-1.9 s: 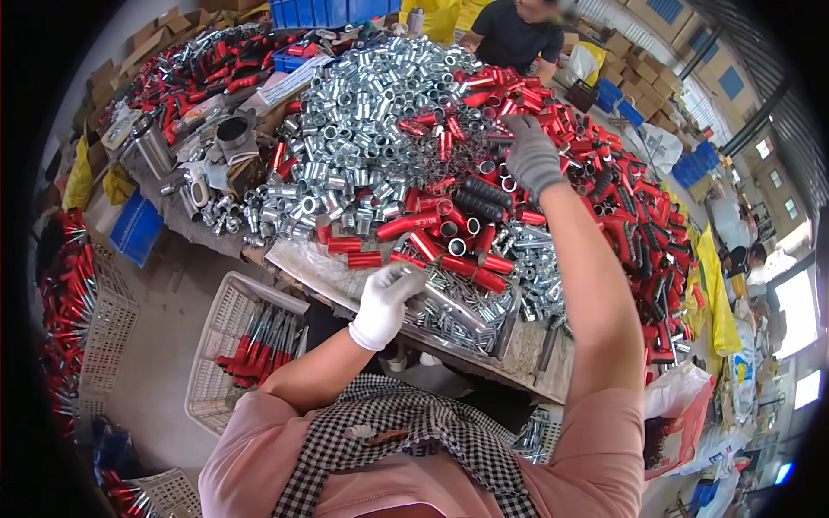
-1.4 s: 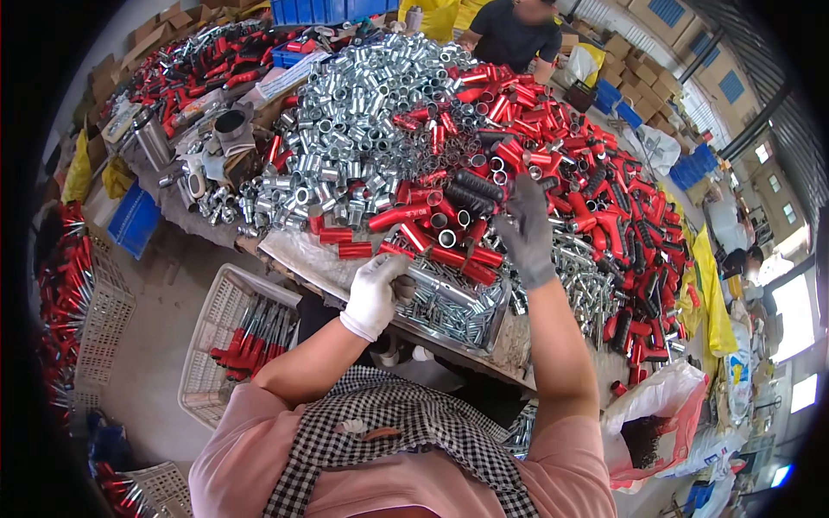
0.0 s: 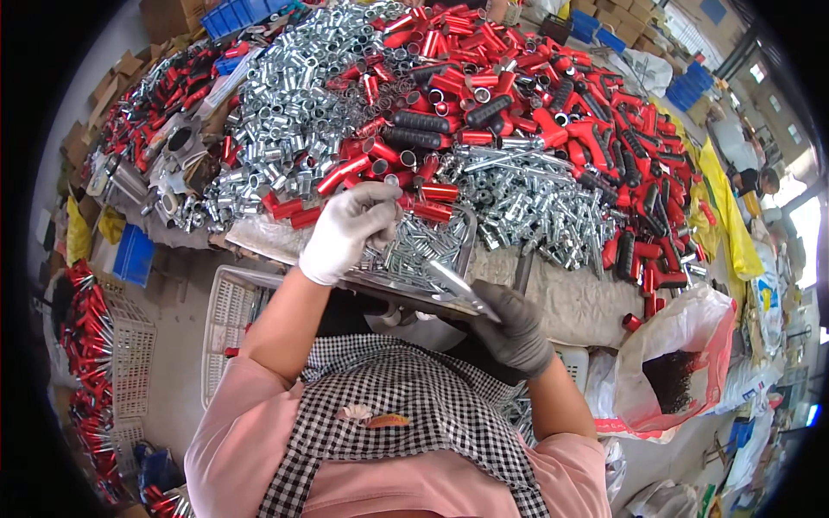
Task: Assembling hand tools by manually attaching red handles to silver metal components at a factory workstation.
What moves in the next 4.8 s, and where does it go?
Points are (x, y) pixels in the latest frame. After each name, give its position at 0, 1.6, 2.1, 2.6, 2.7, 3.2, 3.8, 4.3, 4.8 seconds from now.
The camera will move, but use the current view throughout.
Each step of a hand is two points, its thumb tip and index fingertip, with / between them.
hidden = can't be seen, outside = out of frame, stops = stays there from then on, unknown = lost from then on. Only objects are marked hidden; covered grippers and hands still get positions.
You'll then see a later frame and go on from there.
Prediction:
slim silver metal shaft: (464, 290) (500, 258) (494, 255) (491, 249) (479, 260) (464, 320) (445, 322) hidden hidden
silver metal barrel tube: hidden hidden (541, 128) (439, 178) (413, 190) (409, 294) (396, 307) (419, 314) (445, 301)
left hand: (390, 210)/(399, 197) (538, 133)/(535, 120) (529, 135)/(526, 126) (439, 168)/(447, 130) (411, 172)/(405, 134) (377, 288)/(391, 277) (357, 287)/(375, 293) (407, 285)/(411, 290) (416, 221)/(427, 210)
right hand: (478, 320)/(474, 288) (496, 277)/(502, 264) (493, 272)/(496, 258) (490, 275)/(500, 260) (483, 283)/(493, 266) (452, 326)/(457, 308) (421, 338)/(431, 309) (415, 339)/(419, 305) (448, 326)/(454, 307)

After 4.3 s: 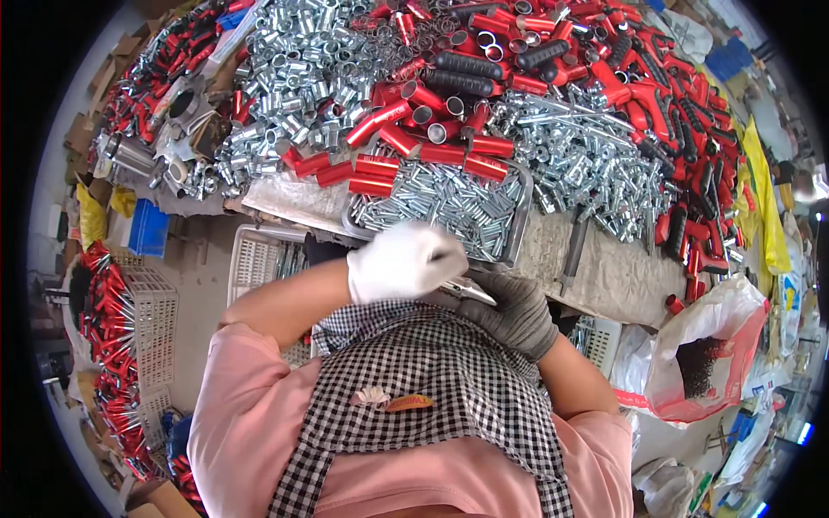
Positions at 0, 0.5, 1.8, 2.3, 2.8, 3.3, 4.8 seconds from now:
silver metal barrel tube: (464, 287) (492, 272) (455, 303) (465, 273) (480, 258) (469, 263) (407, 321)
red cylindrical sleeve: (372, 185) (372, 185) (372, 185) (382, 179) (384, 159) (411, 174) (427, 254)
left hand: (452, 256)/(455, 261) (459, 179)/(472, 167) (440, 306)/(445, 287) (413, 218)/(420, 171) (384, 174)/(394, 136) (398, 184)/(418, 138) (437, 283)/(449, 276)
right hand: (459, 316)/(463, 276) (495, 300)/(500, 277) (473, 320)/(462, 287) (483, 317)/(478, 275) (494, 309)/(485, 270) (494, 314)/(464, 282) (480, 279)/(478, 266)

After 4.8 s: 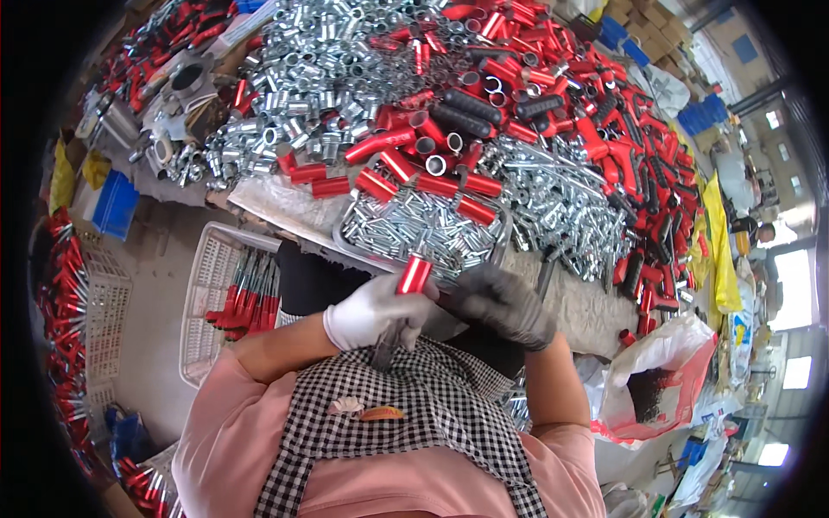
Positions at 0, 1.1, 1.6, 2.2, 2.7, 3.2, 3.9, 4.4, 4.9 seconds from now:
silver metal barrel tube: (390, 339) (370, 328) (372, 322) (368, 327) (368, 312) hidden hidden hidden hidden
red cylindrical sleeve: (413, 277) (389, 271) (389, 263) (382, 263) (397, 250) (397, 247) (413, 260) (403, 266) (383, 270)
red and black pistol-grip handle: (473, 106) (473, 106) (473, 106) (473, 106) (473, 106) (473, 106) (473, 106) (482, 97) (529, 112)
red cylindrical sleeve: (475, 211) (475, 211) (475, 211) (475, 211) (463, 225) (469, 242) stops
left hand: (423, 304)/(431, 300) (403, 311)/(402, 303) (402, 304)/(400, 294) (396, 303)/(395, 294) (411, 291)/(403, 281) (407, 286)/(399, 270) (413, 291)/(402, 265) (411, 295)/(393, 272) (393, 296)/(383, 269)
right hand: (463, 304)/(459, 293) (478, 152)/(476, 149) (455, 143)/(443, 122) (482, 145)/(472, 134) (459, 225)/(464, 201) (471, 236)/(479, 214) (505, 252)/(503, 230) (467, 158)/(494, 100) (531, 111)/(529, 101)

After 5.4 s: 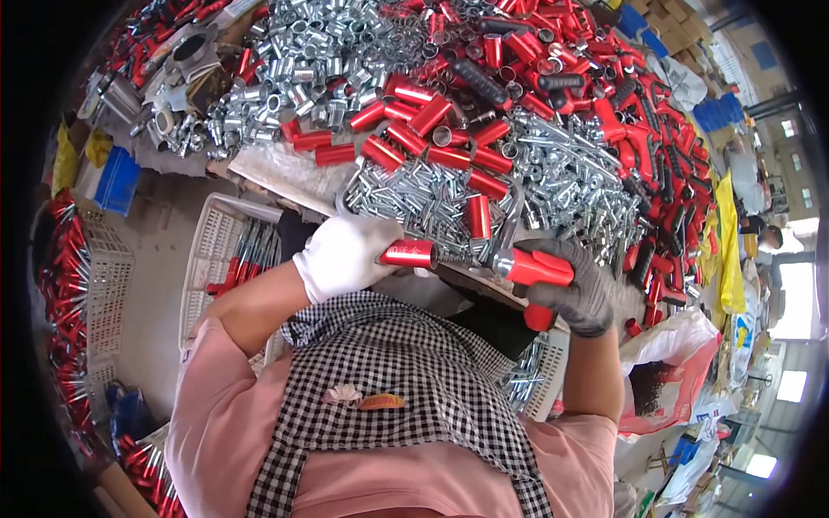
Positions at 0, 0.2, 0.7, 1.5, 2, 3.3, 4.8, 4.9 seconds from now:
silver metal barrel tube: hidden hidden hidden hidden (363, 148) (404, 288) (384, 263) (401, 288)
red cylindrical sleeve: (408, 254) (427, 278) (433, 307) (438, 284) (431, 261) (438, 295) hidden hidden
red and black pistol-grip handle: (544, 277) (504, 298) (490, 319) (494, 299) (454, 322) (497, 300) (339, 312) (333, 317)
left hand: (400, 264)/(393, 245) (408, 286)/(404, 266) (411, 323)/(402, 308) (407, 296)/(405, 279) (410, 224)/(404, 212) (405, 302)/(407, 280) (400, 310)/(382, 307) (404, 328)/(394, 326)
right hand: (525, 298)/(517, 240) (491, 319)/(481, 281) (486, 326)/(470, 308) (492, 312)/(476, 287) (468, 289)/(418, 275) (492, 307)/(483, 273) (479, 239)/(512, 193) (540, 187)/(574, 178)

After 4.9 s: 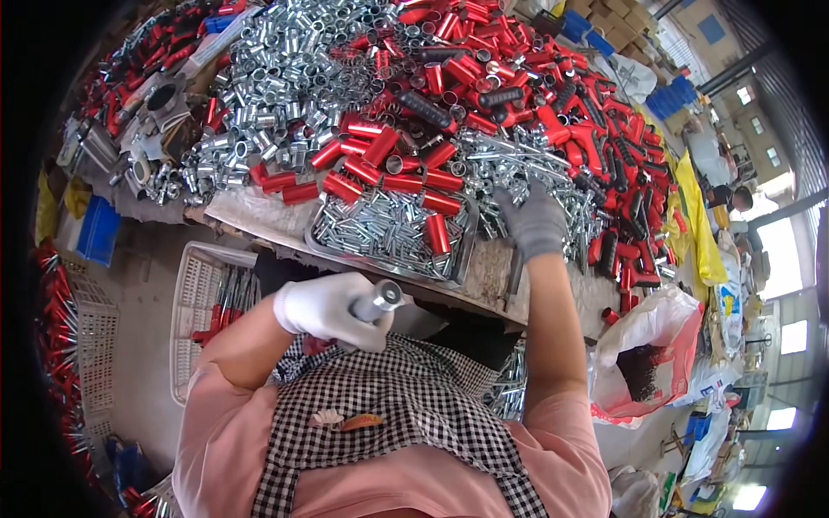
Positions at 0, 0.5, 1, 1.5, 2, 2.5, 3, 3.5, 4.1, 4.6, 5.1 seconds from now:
silver metal barrel tube: (372, 306) (376, 303) (351, 285) (326, 266) (336, 272) (363, 286) (375, 303) (375, 306) (379, 315) (368, 327) (358, 317)
narrow silver nozzle: (521, 192) (399, 284) (369, 268) (341, 253) (354, 253) (392, 266) (406, 275) (419, 284) (416, 299) (408, 312) (377, 317)
silver metal collar cap: hidden hidden hidden hidden (337, 120) (428, 242) (387, 288) (395, 293) (399, 305) (391, 318) (365, 318)
left hand: (379, 342)/(370, 341) (388, 315)/(391, 312) (346, 305)/(370, 268) (337, 280)/(336, 254) (356, 281)/(349, 256) (378, 304)/(378, 268) (388, 324)/(387, 294) (389, 330)/(389, 300) (395, 338)/(392, 312) (381, 348)/(380, 324) (376, 318)/(377, 279)
right hand: (493, 200)/(525, 186) (397, 292)/(390, 273) (357, 316)/(308, 263) (329, 138)/(348, 113) (336, 126)/(344, 115) (424, 259)/(413, 228) (400, 304)/(383, 281) (399, 317)/(385, 237) (404, 318)/(389, 278) (384, 359)/(358, 305) (325, 334)/(328, 318)

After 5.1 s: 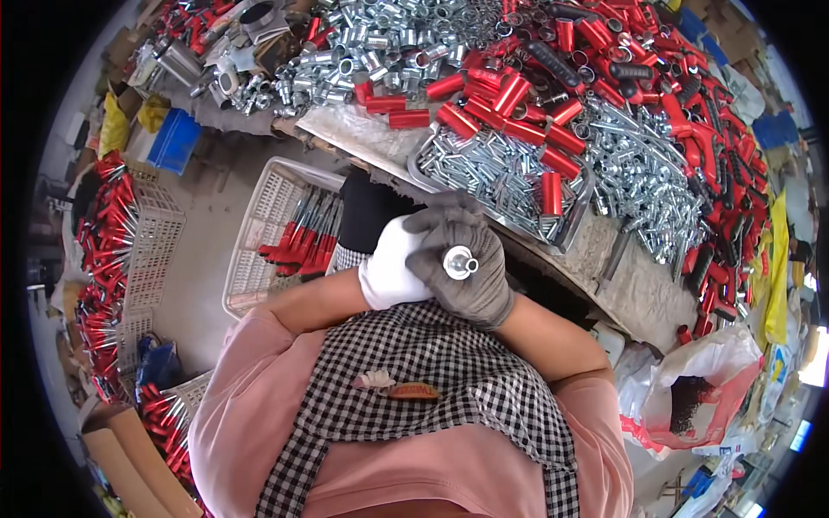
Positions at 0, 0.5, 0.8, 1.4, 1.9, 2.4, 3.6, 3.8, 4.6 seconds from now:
silver metal barrel tube: (449, 260) (462, 295) (456, 271) (449, 243) hidden hidden hidden hidden hidden
red cylindrical sleeve: hidden hidden hidden (487, 270) (502, 305) (500, 311) hidden hidden hidden
red and black pistol-grip handle: hidden hidden (396, 216) (529, 302) (511, 329) (505, 331) hidden hidden (493, 287)
narrow silver nozzle: (470, 265) (494, 304) (497, 252) (411, 214) hidden hidden hidden hidden hidden
silver metal collar cap: (457, 263) (480, 298) (484, 247) (424, 224) hidden hidden hidden hidden hidden
left hand: (468, 266)/(481, 224) (410, 297)/(382, 256) (466, 239)/(469, 213) (451, 225)/(465, 223) (502, 243)/(519, 254) (502, 243)/(520, 253) (473, 228)/(492, 231) (466, 233)/(485, 236) (441, 228)/(462, 231)
right hand: (408, 271)/(415, 254) (440, 336)/(416, 297) (434, 243)/(449, 234) (517, 315)/(512, 288) (529, 269)/(514, 263) (516, 278)/(502, 275) (469, 261)/(459, 264) (472, 244)/(461, 246) (496, 292)/(486, 275)

